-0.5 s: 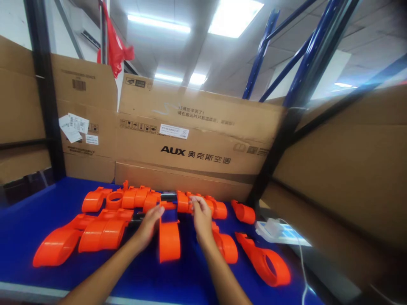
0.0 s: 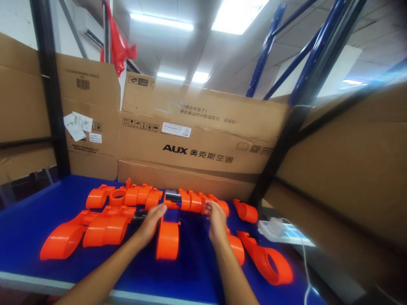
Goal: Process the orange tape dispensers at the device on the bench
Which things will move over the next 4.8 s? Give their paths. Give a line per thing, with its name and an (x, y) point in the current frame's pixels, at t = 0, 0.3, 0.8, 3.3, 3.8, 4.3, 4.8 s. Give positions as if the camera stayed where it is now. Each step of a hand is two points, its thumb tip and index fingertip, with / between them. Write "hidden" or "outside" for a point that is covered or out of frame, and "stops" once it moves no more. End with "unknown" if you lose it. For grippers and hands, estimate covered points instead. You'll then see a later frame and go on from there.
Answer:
orange tape dispenser: (168, 235) (173, 234) (169, 222) (163, 227) (168, 235) (168, 240) (170, 238)
dark plastic flap: (173, 197) (172, 198) (183, 194) (167, 194) (173, 198) (174, 205) (173, 202)
left hand: (167, 205)/(171, 206) (169, 207)/(173, 205) (175, 197)/(177, 190) (164, 194)/(163, 196) (172, 200)/(173, 201) (176, 203)/(173, 208) (174, 201)/(174, 203)
right hand: (209, 201)/(206, 201) (185, 211)/(184, 214) (185, 205)/(187, 216) (179, 207)/(177, 199) (179, 207)/(180, 195) (179, 211)/(176, 203) (179, 212)/(179, 199)

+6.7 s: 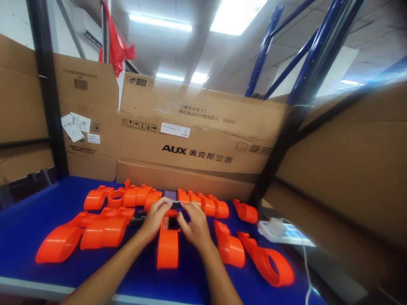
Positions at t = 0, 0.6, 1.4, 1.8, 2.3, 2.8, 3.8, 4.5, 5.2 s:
orange tape dispenser: (168, 241) (165, 241) (167, 242) (162, 234) (165, 240) (169, 245) (161, 228) (163, 223) (170, 211)
dark plastic flap: (176, 205) (195, 212) hidden hidden hidden hidden hidden hidden hidden
thin metal blade: hidden hidden hidden (169, 197) (172, 202) (176, 205) (196, 205) hidden hidden
left hand: (171, 201)/(174, 204) (171, 202)/(172, 203) (173, 203)/(172, 202) (166, 197)/(166, 199) (172, 201)/(171, 201) (177, 209)/(175, 204) (165, 198)/(164, 193) (161, 194)/(160, 192) (157, 191)/(153, 189)
right hand: (183, 210)/(179, 204) (195, 210)/(194, 214) (181, 212)/(178, 202) (193, 211)/(193, 210) (190, 209)/(188, 209) (182, 206)/(180, 204) (199, 204)/(198, 206) (188, 208)/(186, 202) (177, 224)/(177, 201)

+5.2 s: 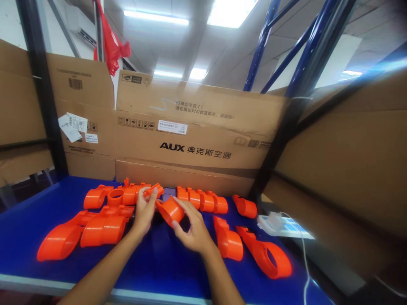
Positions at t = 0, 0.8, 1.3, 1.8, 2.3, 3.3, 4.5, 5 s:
orange tape dispenser: (167, 208) (215, 227) (217, 233) (219, 236) stops
orange tape dispenser: (267, 254) (267, 254) (267, 254) (265, 253) (243, 206) (173, 217) (166, 227) (144, 208)
dark plastic flap: hidden hidden hidden hidden (232, 186) (173, 188) (171, 193) (151, 181)
left hand: (156, 189)/(152, 187) (166, 197)/(165, 191) (168, 198)/(169, 196) (171, 201)/(171, 200) (172, 202)/(173, 199) (166, 196)/(169, 195) (164, 197)/(164, 197) (143, 185)/(145, 195)
right hand: (175, 220)/(174, 197) (217, 222)/(222, 216) (219, 229)/(226, 223) (262, 238)/(267, 239) (240, 204)/(246, 195) (179, 197)/(177, 201) (181, 203)/(181, 211) (172, 210)/(168, 203)

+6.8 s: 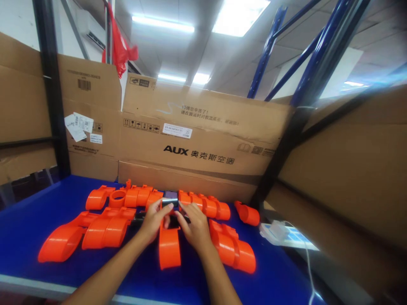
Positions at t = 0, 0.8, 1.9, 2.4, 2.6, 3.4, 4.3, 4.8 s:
orange tape dispenser: (169, 241) (168, 236) (167, 245) (163, 242) (164, 243) (165, 242) (174, 240) (161, 235)
dark plastic flap: (170, 202) (170, 203) (178, 210) (196, 206) hidden hidden hidden hidden
right hand: (179, 213)/(177, 204) (181, 214)/(176, 202) (180, 215)/(177, 209) (195, 206)/(191, 205) (195, 210)/(193, 206) (197, 215)/(194, 211) (187, 208)/(185, 201) (193, 217)/(193, 218)

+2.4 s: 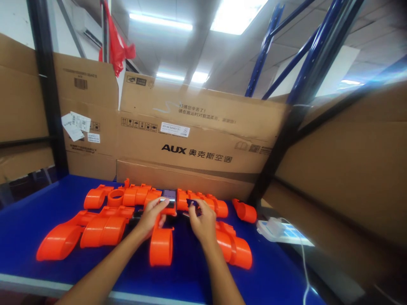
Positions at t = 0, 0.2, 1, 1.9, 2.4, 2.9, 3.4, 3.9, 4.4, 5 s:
orange tape dispenser: (162, 240) (162, 240) (163, 240) (172, 237) (159, 233) (162, 234) (163, 233) (153, 224) (151, 222) (155, 224)
thin metal blade: hidden hidden hidden (167, 198) (166, 196) (167, 197) (167, 196) (156, 190) (153, 187) (157, 189)
left hand: (169, 200)/(170, 206) (169, 201)/(169, 206) (169, 201)/(169, 204) (171, 204)/(172, 200) (165, 199)/(164, 202) (166, 200)/(166, 202) (166, 199)/(165, 202) (155, 192)/(156, 196) (152, 190)/(153, 193) (157, 192)/(157, 195)
right hand: (193, 204)/(189, 203) (193, 208)/(191, 204) (195, 213)/(192, 209) (185, 206)/(183, 199) (191, 215)/(191, 216) (188, 215)/(184, 213) (188, 210)/(181, 208) (169, 206)/(173, 200) (166, 210)/(170, 204) (173, 206)/(171, 205)

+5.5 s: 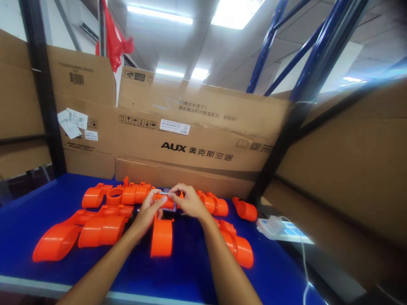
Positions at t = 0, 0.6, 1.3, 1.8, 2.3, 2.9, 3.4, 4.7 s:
orange tape dispenser: (162, 230) (147, 222) (154, 220) (159, 218) (166, 209) (255, 223) (259, 235) (257, 258)
thin metal blade: (165, 194) (175, 192) hidden hidden hidden hidden hidden hidden
left hand: (166, 197)/(163, 193) (154, 187)/(156, 187) unknown
right hand: (170, 195)/(170, 196) (181, 191)/(180, 194) (174, 205)/(171, 207) (167, 215)/(167, 190) (169, 228)/(170, 198) (259, 223)/(262, 219) (259, 230)/(262, 228) (235, 203)/(243, 204)

